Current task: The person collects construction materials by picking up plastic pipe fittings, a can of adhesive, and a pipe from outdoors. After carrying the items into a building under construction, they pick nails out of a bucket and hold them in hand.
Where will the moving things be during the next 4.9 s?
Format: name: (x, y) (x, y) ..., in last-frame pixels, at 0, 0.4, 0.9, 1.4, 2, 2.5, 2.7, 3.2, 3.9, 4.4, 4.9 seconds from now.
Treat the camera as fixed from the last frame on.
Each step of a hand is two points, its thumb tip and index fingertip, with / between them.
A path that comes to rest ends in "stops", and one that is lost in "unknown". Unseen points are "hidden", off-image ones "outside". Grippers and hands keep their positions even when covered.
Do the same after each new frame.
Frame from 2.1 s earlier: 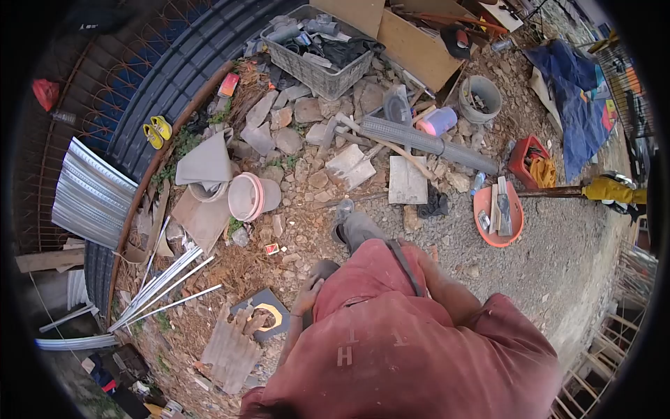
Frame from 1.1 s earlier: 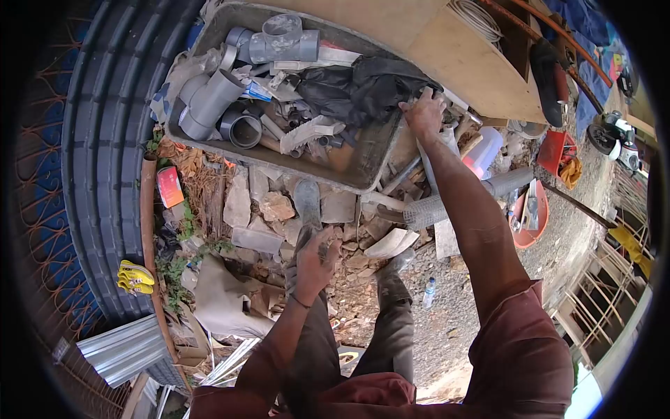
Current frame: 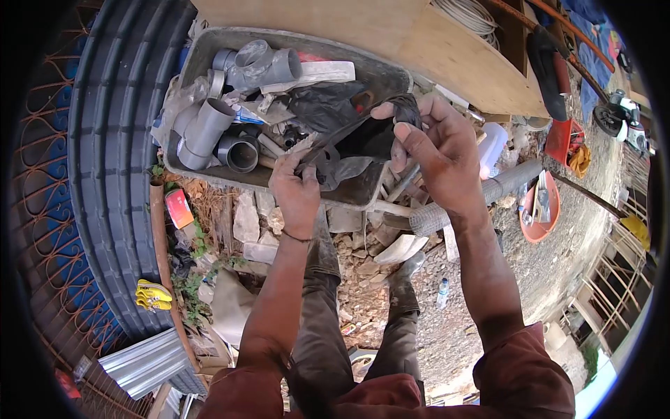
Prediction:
black plastic bag: (351, 138) (331, 118) (330, 109) (327, 114) (323, 121) (320, 118) (315, 115) (324, 117) (315, 117) (332, 116) (340, 115)
bunch of small grey pipe fittings: hidden hidden hidden hidden hidden hidden hidden hidden (350, 109) (390, 147) hidden
left hand: (310, 167)/(308, 153) (272, 136)/(279, 122) (285, 138)/(272, 100) (268, 150)/(262, 106) (269, 150)/(262, 109) (271, 147)/(265, 109) (269, 144)/(260, 107) (271, 157)/(267, 117) (287, 152)/(282, 108) (295, 145)/(282, 101) (317, 154)/(312, 103)
right hand: (401, 124)/(392, 116) (387, 104)/(389, 103) (330, 136)/(324, 130) (297, 120)/(295, 111) (301, 139)/(292, 128) (318, 109)/(321, 96) (329, 90)/(327, 87) (286, 116)/(288, 110) (341, 111)/(338, 106) (400, 144)/(391, 126) (337, 105)/(338, 104)

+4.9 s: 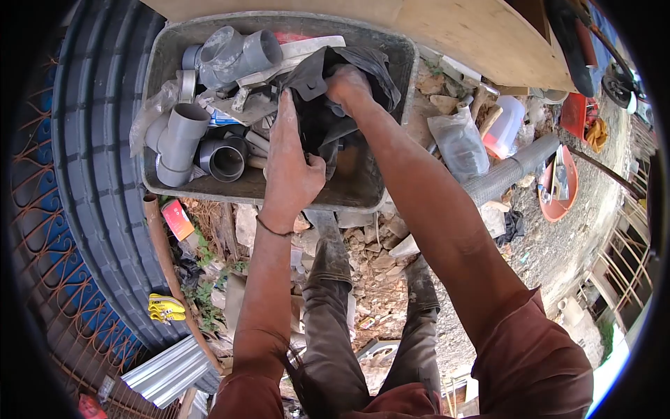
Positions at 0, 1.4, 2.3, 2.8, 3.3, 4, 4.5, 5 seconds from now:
black plastic bag: (333, 100) (309, 138) (309, 138) (309, 138) hidden hidden hidden hidden
bunch of small grey pipe fittings: hidden (479, 284) (521, 367) (544, 390) (560, 369) (591, 343) (610, 321) (624, 292)
left hand: (307, 156)/(289, 91) (475, 298)/(473, 257) (520, 379)/(529, 363) (550, 385)/(543, 383) (568, 362)/(563, 365) (595, 341)/(594, 339) (613, 320)/(612, 314) (627, 289)/(625, 289)
right hand: (329, 88)/(331, 86) (485, 287)/(494, 248) (528, 361)/(518, 358) (546, 394)/(544, 387) (557, 383)/(557, 381) (513, 355)/(507, 356) (579, 319)/(577, 319) (571, 311)/(569, 312)

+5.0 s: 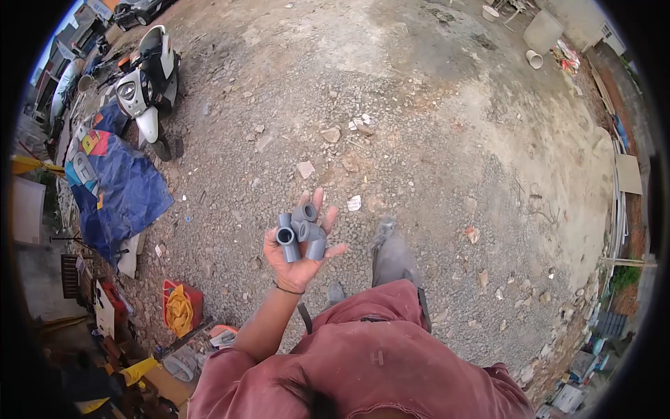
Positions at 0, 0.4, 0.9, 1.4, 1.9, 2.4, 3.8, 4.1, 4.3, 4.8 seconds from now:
bunch of small grey pipe fittings: (300, 234) (366, 74) outside outside outside outside outside outside outside outside
left hand: (272, 232)/(304, 195) (350, 66)/(363, 61) outside outside outside outside outside outside outside outside
right hand: (421, 332)/(423, 336) (450, 139)/(452, 141) outside outside outside outside outside outside outside outside

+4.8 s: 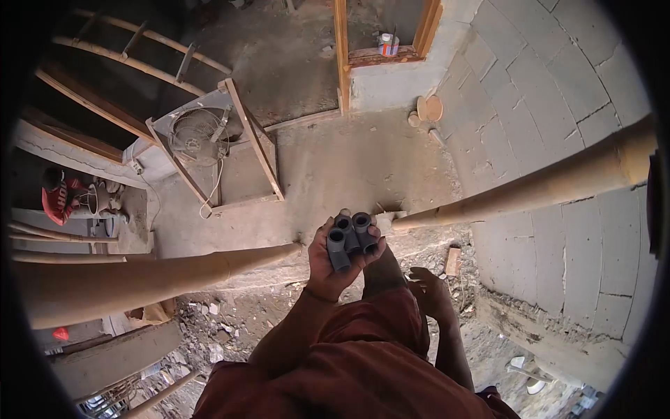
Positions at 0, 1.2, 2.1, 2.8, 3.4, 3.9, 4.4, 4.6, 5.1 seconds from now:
bunch of small grey pipe fittings: (351, 239) (261, 37) outside outside outside outside outside outside outside
orange and white adhesive can: (388, 45) hidden hidden outside outside outside outside outside outside
left hand: (332, 219)/(349, 216) (253, 39)/(257, 40) outside outside outside outside outside outside outside
right hand: (411, 285)/(414, 271) (377, 53)/(387, 48) (296, 14)/(310, 13) outside outside outside outside outside outside

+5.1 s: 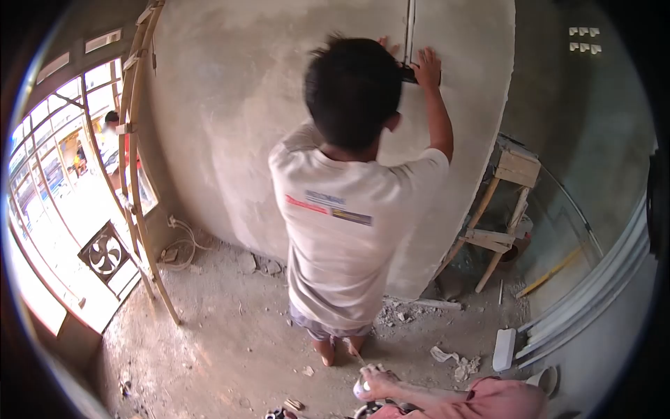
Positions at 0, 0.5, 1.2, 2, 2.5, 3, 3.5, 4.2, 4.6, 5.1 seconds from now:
bunch of small grey pipe fittings: (277, 414) (177, 408) (98, 346) (43, 282) (43, 257) (47, 242) (57, 221) (97, 186) (127, 169) (163, 149)
orange and white adhesive can: (364, 389) (226, 375) (111, 298) (56, 271) (51, 248) (56, 234) (65, 219) (103, 182) (129, 167) (163, 141)
thin hacksaw blade: hidden (234, 363) (112, 288) (57, 265) (53, 244) (59, 228) hidden hidden (132, 165) (167, 140)
left hand: (269, 418)/(272, 413) (165, 405)/(167, 398) (92, 349)/(94, 344) (40, 282)/(41, 279) (41, 256)/(42, 254) (45, 241)/(47, 239) (57, 219)/(59, 218) (97, 184)/(99, 184) (128, 167)/(130, 170) (163, 148)/(166, 148)
right hand: (359, 394)/(365, 370) (225, 382)/(222, 354) (110, 301)/(112, 288) (55, 273)/(58, 267) (50, 250)/(53, 245) (54, 235)/(59, 231) (64, 219)/(70, 216) (101, 182)/(107, 180) (127, 167)/(133, 166) (161, 142)/(167, 140)

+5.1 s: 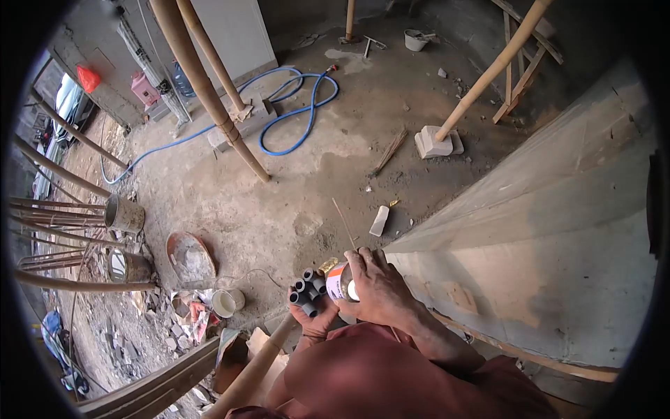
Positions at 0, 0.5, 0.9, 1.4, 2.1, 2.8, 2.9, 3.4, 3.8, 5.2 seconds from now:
bunch of small grey pipe fittings: (308, 291) (285, 87) (300, 42) (325, 1) (317, 23) (326, 19) (330, 12) outside outside (406, 174)
orange and white adhesive can: (342, 283) (314, 73) (323, 15) outside (333, 29) (339, 26) (344, 20) outside outside (351, 184)
thin hacksaw blade: (356, 251) (336, 65) (329, 11) outside (327, 27) (335, 24) (339, 17) outside outside hidden
short white pipe: (367, 48) (367, 48) (367, 48) (367, 48) (367, 48) (370, 49) (380, 48) outside outside (279, 269)
left hand: (291, 290)/(312, 274) (267, 86)/(293, 77) (289, 38)/(307, 38) (318, 1)/outside (319, 23)/(328, 29) (336, 23)/(343, 29) (340, 16)/(347, 22) outside outside (415, 176)/(402, 193)
right hand: (343, 300)/(354, 254) (309, 81)/(323, 64) (320, 18)/(330, 12) outside (369, 35)/(371, 37) (376, 54)/(379, 56) (384, 53)/(386, 55) outside outside (282, 218)/(284, 205)

